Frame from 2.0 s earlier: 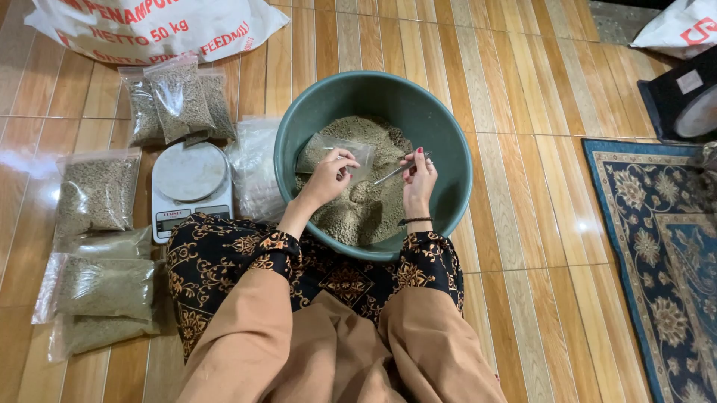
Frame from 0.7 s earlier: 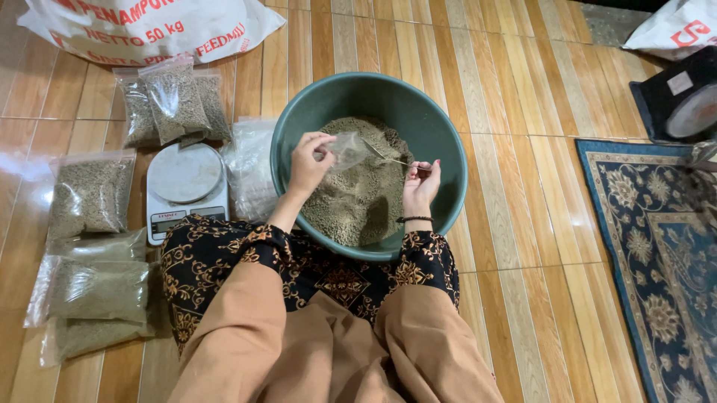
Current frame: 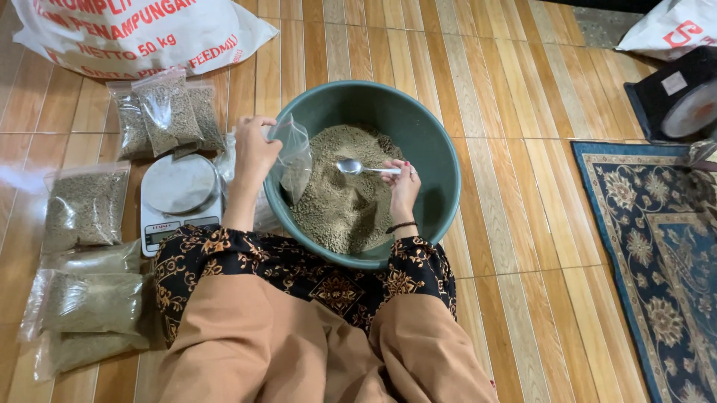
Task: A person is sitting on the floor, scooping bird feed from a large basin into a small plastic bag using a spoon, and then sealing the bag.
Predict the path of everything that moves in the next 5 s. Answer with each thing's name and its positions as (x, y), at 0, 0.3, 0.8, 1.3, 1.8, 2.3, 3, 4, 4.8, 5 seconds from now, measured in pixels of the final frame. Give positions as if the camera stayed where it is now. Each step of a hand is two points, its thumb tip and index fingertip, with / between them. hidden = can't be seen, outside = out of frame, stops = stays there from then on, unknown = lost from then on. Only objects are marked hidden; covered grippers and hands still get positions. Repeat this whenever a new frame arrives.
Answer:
small clear plastic zip bag: (292, 157) (289, 156) (284, 151) (287, 149) (287, 151) (290, 151) (292, 148) (298, 153) (302, 152) (308, 154)
metal spoon: (372, 169) (367, 172) (377, 164) (405, 167) (384, 154) (379, 154) (363, 171) (374, 159) (343, 136) (332, 136)
left hand: (273, 143)/(275, 126) (266, 139)/(264, 126) (306, 171)/(291, 150) (297, 173)/(276, 155) (293, 169)/(278, 164) (293, 164)/(290, 165) (301, 162)/(302, 166) (278, 164)/(278, 154) (301, 182)/(297, 161) (305, 185)/(292, 157)
right hand: (409, 161)/(397, 162) (404, 160)/(390, 161) (394, 158)/(383, 161) (421, 176)/(420, 174) (412, 163)/(408, 163) (416, 157)/(406, 157) (391, 163)/(382, 169) (415, 146)/(401, 152) (375, 113)/(360, 127) (350, 114)/(342, 126)

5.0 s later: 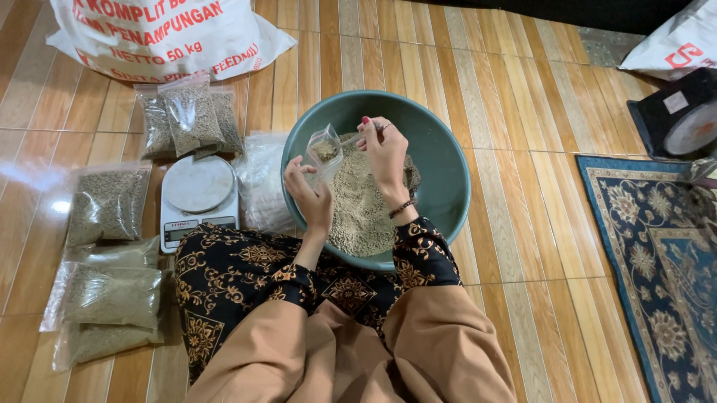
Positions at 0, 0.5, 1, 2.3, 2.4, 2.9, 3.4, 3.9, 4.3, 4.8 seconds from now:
metal spoon: (350, 140) (393, 127) (371, 155) (380, 166) (384, 164) (383, 142) (392, 135) (391, 173) (388, 183) (394, 176)
left hand: (319, 187)/(308, 159) (323, 175)/(317, 174) stops
right hand: (368, 119)/(359, 130) (433, 132)/(418, 131) (403, 153)/(392, 155) (418, 159)/(404, 162) (423, 158)/(408, 162) (430, 132)/(412, 140) (430, 137)/(413, 139) (413, 160)/(403, 167) (401, 166)/(392, 177) (410, 159)/(403, 168)

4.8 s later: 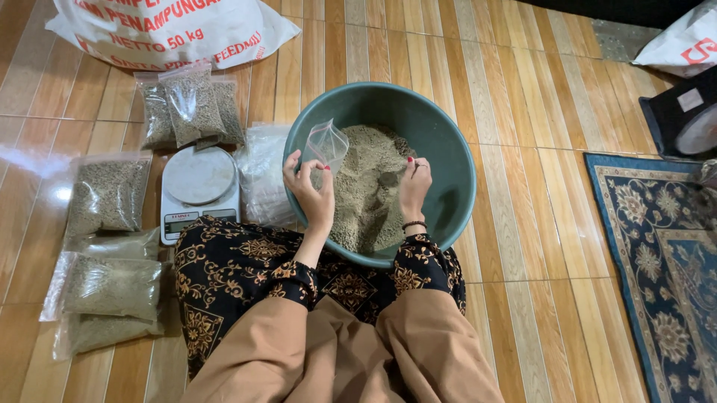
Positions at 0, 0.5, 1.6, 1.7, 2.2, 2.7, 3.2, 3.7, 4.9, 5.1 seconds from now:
metal spoon: (398, 175) (397, 183) (397, 174) (408, 170) (412, 182) (399, 192) (408, 170) (401, 184) (401, 181) (400, 190)
right hand: (414, 158)/(406, 166) (410, 164)/(403, 175) (424, 157)/(412, 167) (428, 155)/(420, 164) (420, 169)/(418, 181) (410, 173)/(402, 182) (437, 159)/(426, 167) (426, 166)/(416, 174) stops

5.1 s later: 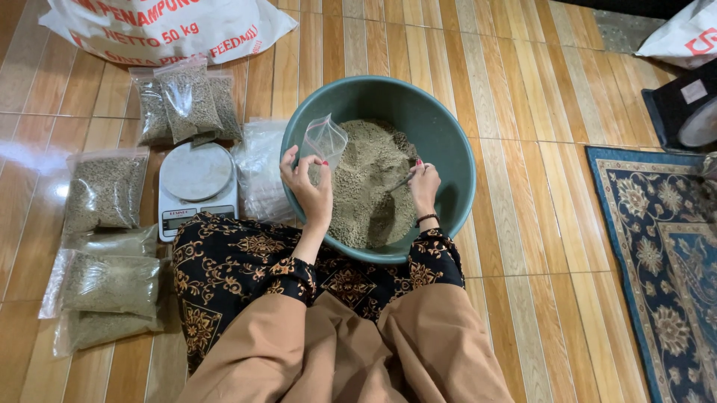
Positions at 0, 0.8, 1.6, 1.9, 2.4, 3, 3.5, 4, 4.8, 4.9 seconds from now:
metal spoon: (400, 185) (397, 184) (400, 173) (398, 183) (400, 187) (409, 161) (382, 123) (412, 148) (402, 195) (401, 197)
right hand: (421, 161)/(412, 171) (415, 163)/(407, 173) (423, 156)/(413, 164) (418, 161)/(409, 171) (421, 163)/(412, 173) (454, 142)/(437, 150) (418, 101)/(402, 111) (433, 126)/(422, 137) (414, 172)/(409, 183) (414, 174)/(407, 185)

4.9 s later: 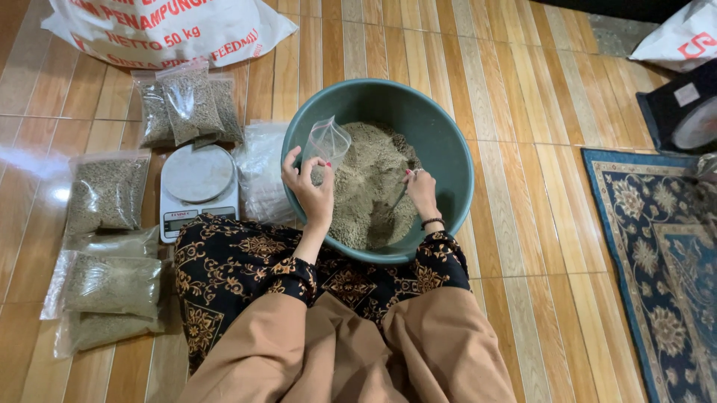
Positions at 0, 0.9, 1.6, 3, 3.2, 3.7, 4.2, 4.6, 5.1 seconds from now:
metal spoon: (400, 196) (406, 139) (388, 115) (397, 189) (393, 160) (414, 185) (405, 194) (402, 185) (407, 134)
right hand: (412, 173)/(405, 184) (451, 114)/(434, 125) (425, 108)/(411, 109) (408, 164)/(403, 175) (415, 140)/(407, 148) (425, 163)/(423, 174) (422, 169)/(415, 179) (428, 162)/(418, 171) (450, 107)/(433, 119)

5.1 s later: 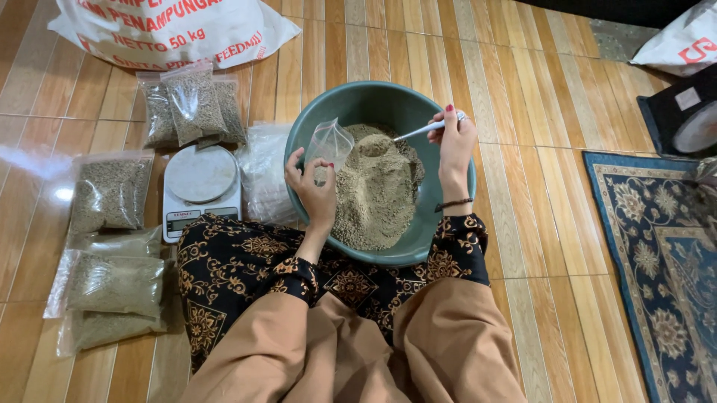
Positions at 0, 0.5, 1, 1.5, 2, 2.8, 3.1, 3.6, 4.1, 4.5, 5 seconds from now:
metal spoon: (410, 134) (374, 117) (419, 165) (416, 187) (407, 191) (405, 140) (384, 121) (405, 115) (424, 193) (407, 203) (408, 185)
right hand: (453, 107)/(436, 120) (392, 103)/(385, 109) (430, 143)/(427, 152) (424, 165)/(418, 175) (419, 169)/(412, 179) (434, 132)/(423, 141) (412, 116)/(400, 125) (437, 111)/(425, 112) (419, 153)/(413, 160) (412, 181)/(409, 190) (429, 159)/(420, 167)

